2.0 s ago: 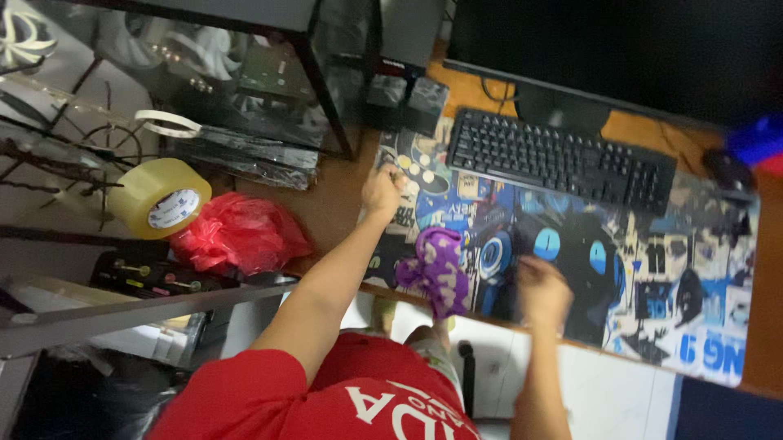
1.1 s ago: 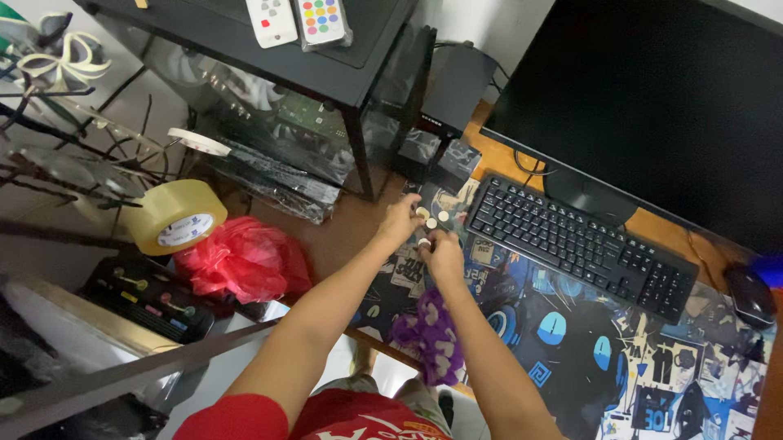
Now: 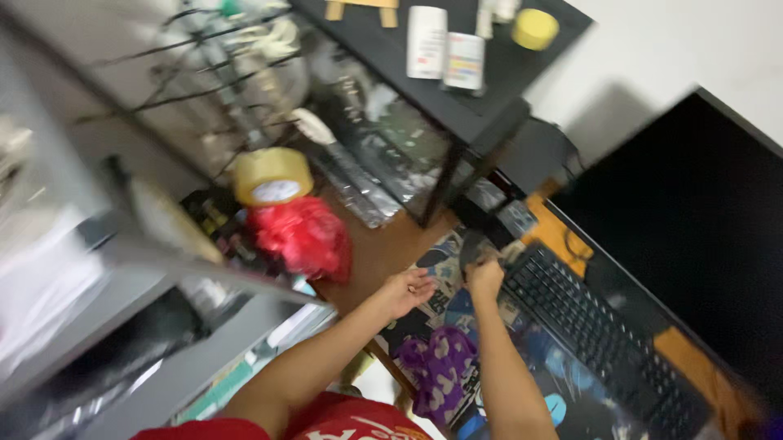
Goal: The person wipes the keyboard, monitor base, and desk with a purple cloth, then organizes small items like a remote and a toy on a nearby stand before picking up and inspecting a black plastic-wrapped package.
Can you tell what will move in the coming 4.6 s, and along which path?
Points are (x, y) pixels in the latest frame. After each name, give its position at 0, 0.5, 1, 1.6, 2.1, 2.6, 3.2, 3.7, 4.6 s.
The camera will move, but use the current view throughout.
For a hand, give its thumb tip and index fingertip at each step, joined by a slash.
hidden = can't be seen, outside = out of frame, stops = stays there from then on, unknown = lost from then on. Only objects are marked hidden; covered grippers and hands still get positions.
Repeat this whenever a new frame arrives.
purple patterned cloth: (442, 369) (442, 369) (442, 369) (442, 369) (442, 369) (462, 254) (438, 249) outside (606, 403)
handful of coins: (414, 288) (386, 309) outside hidden hidden hidden hidden hidden hidden
left hand: (419, 277)/(424, 273) (379, 276)/(395, 274) outside outside (389, 330)/(392, 327) (404, 289)/(404, 277) (379, 271)/(381, 262) (462, 310)/(471, 303) (532, 303)/(532, 287)
right hand: (470, 262)/(477, 262) (375, 340)/(368, 316) outside outside (441, 329)/(449, 304) (457, 274)/(468, 248) (426, 280)/(431, 257) outside (591, 415)/(600, 404)

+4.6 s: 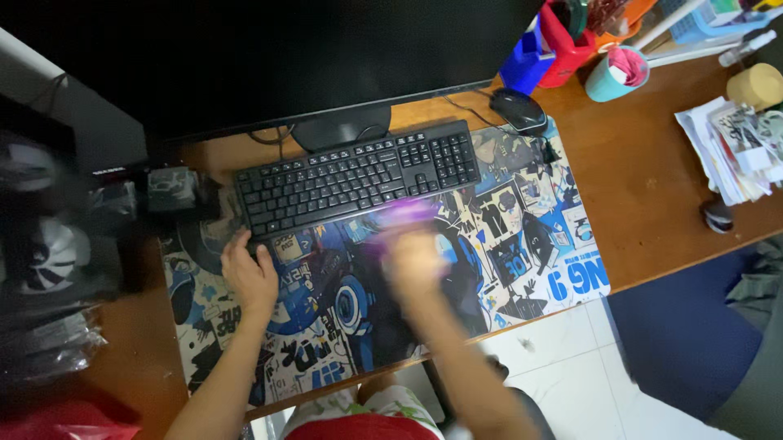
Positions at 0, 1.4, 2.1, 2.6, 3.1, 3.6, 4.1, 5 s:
purple patterned cloth: (406, 220) (372, 145) (431, 123) (354, 150) (414, 150) (246, 186) (235, 194) (458, 167)
left hand: (261, 245)/(247, 232) (238, 223)/(224, 202) (239, 223)/(225, 202) (238, 222)/(224, 201) (234, 223)/(221, 201) (235, 228)/(223, 205) stops
right hand: (396, 252)/(392, 237) (358, 171)/(357, 146) (415, 139)/(427, 116) (365, 171)/(347, 157) (405, 177)/(410, 154) (241, 212)/(224, 189) (234, 228)/(211, 201) (445, 182)/(459, 156)

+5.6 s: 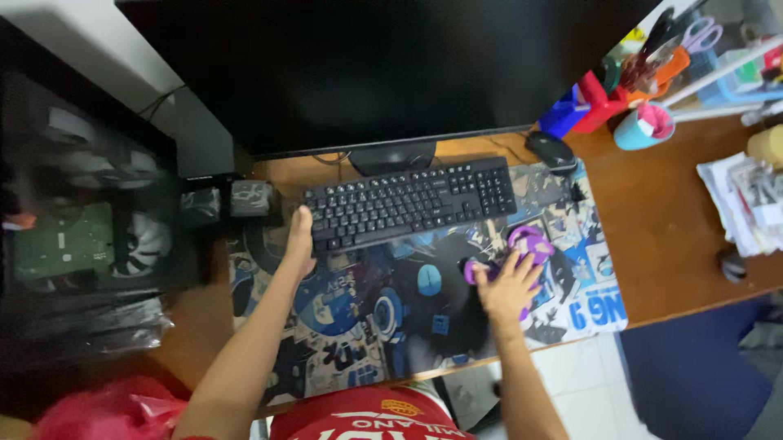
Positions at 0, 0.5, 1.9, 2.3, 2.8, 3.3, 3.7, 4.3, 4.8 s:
purple patterned cloth: (519, 253) (490, 169) (404, 218) (431, 155) (410, 175) (412, 171) (392, 163) (389, 162) (384, 184)
black keyboard: (410, 204) (401, 272) (394, 310) (397, 312) (396, 313) (396, 314) (395, 314) (396, 315) (414, 296)
left hand: (304, 210)/(311, 208) (258, 274)/(283, 281) (273, 328)/(289, 320) (272, 331)/(279, 325) (274, 329)/(278, 327) (273, 331)/(281, 325) (274, 330)/(280, 328) (282, 325)/(282, 322) (310, 317)/(287, 306)
right hand: (479, 270)/(518, 250) (478, 196)/(479, 169) (415, 234)/(401, 218) (413, 144)/(416, 127) (405, 183)/(400, 165) (403, 171)/(399, 154) (345, 140)/(357, 126) (340, 152)/(350, 150) (374, 188)/(360, 166)

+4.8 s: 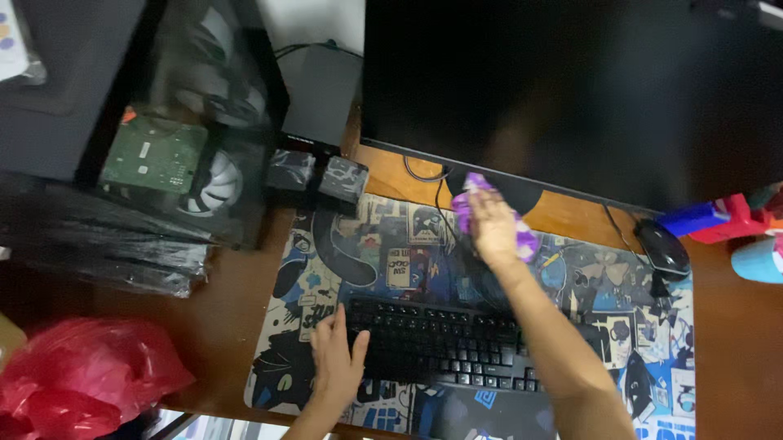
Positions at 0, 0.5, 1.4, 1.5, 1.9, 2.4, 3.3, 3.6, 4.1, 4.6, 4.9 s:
purple patterned cloth: (487, 214) (532, 242) (449, 199) (448, 200) (466, 240) (403, 223) (399, 166) (436, 173) (376, 176) (356, 136) (361, 135)
left hand: (362, 330)/(339, 307) (343, 256)/(350, 240) (442, 200)/(441, 172) (440, 201)/(437, 171) (441, 206)/(439, 172) (460, 224)/(437, 188) (379, 239)/(384, 220) (378, 237)/(382, 220) (379, 241)/(383, 225) (377, 239)/(379, 220) (378, 239)/(380, 220)
right hand: (473, 214)/(469, 185) (521, 245)/(519, 222) (458, 176)/(473, 177) (456, 170)/(469, 172) (457, 215)/(466, 207) (397, 202)/(407, 184) (406, 156)/(413, 148) (397, 150)/(410, 136) (387, 179)/(378, 166) (362, 140)/(362, 126) (366, 163)/(359, 148)

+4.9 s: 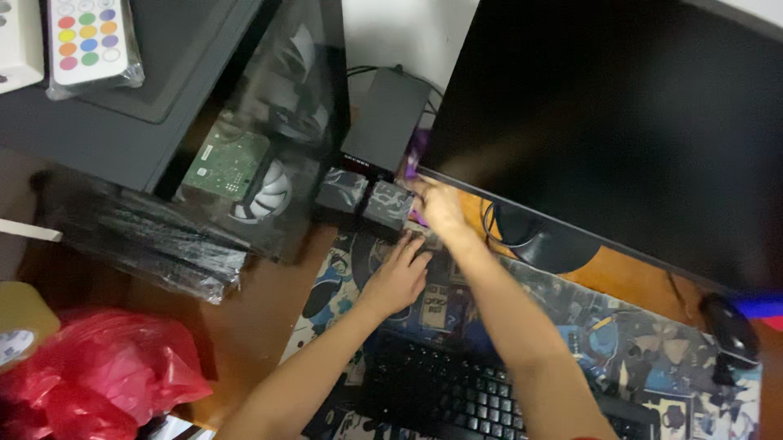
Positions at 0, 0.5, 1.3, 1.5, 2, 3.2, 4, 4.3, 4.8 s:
purple patterned cloth: (417, 165) (426, 147) (457, 218) (447, 223) (355, 101) (459, 310) (469, 415) (522, 425) outside
black keyboard: (504, 401) (504, 401) (504, 401) (504, 401) (504, 401) (504, 401) (502, 409) (508, 403) (535, 376)
left hand: (423, 276)/(428, 256) (422, 277)/(427, 259) (403, 164)/(369, 122) (408, 165)/(365, 123) (382, 148)/(336, 117) (453, 308)/(437, 251) (371, 358)/(371, 355) (381, 348)/(379, 353) (416, 284)/(412, 293)
right hand: (418, 194)/(413, 177) (440, 152)/(445, 149) (471, 215)/(464, 197) (474, 247)/(459, 233) (373, 117)/(365, 90) (460, 297)/(471, 241) (481, 435)/(468, 402) outside outside

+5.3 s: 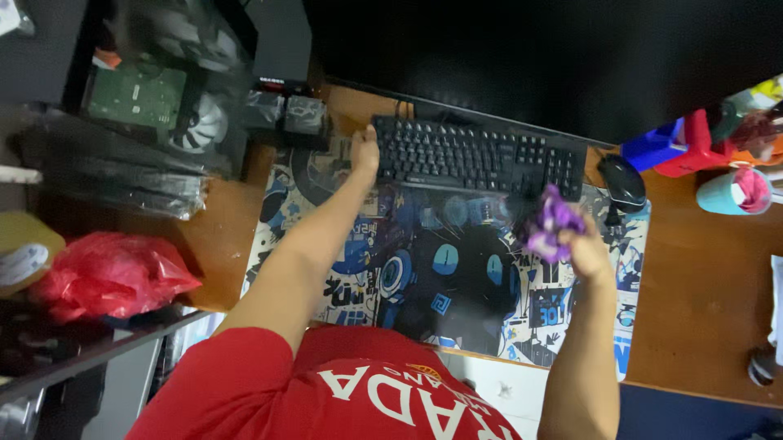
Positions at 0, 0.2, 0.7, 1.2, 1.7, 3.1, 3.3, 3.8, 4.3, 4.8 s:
purple patterned cloth: (552, 226) (516, 254) (348, 308) (251, 245) (171, 308) (182, 229) (188, 293) (336, 248) (331, 247) (345, 213)
black keyboard: (478, 159) (480, 155) (427, 170) stops
white figurine: outside outside outside outside outside outside outside outside (110, 67) (232, 211)
left hand: (372, 125)/(370, 133) (374, 124)/(366, 125) (263, 273)/(256, 257) (223, 299)/(210, 281) (185, 295)/(148, 292) (205, 307)/(195, 302) (197, 311)/(183, 305) outside outside (213, 251)/(186, 210)
right hand: (559, 238)/(562, 211) (521, 269)/(543, 242) (378, 312)/(373, 301) (276, 245)/(274, 221) (198, 317)/(181, 305) (185, 241)/(181, 235) (214, 300)/(198, 300) (331, 276)/(327, 255) (333, 260)/(334, 248) (395, 193)/(371, 166)

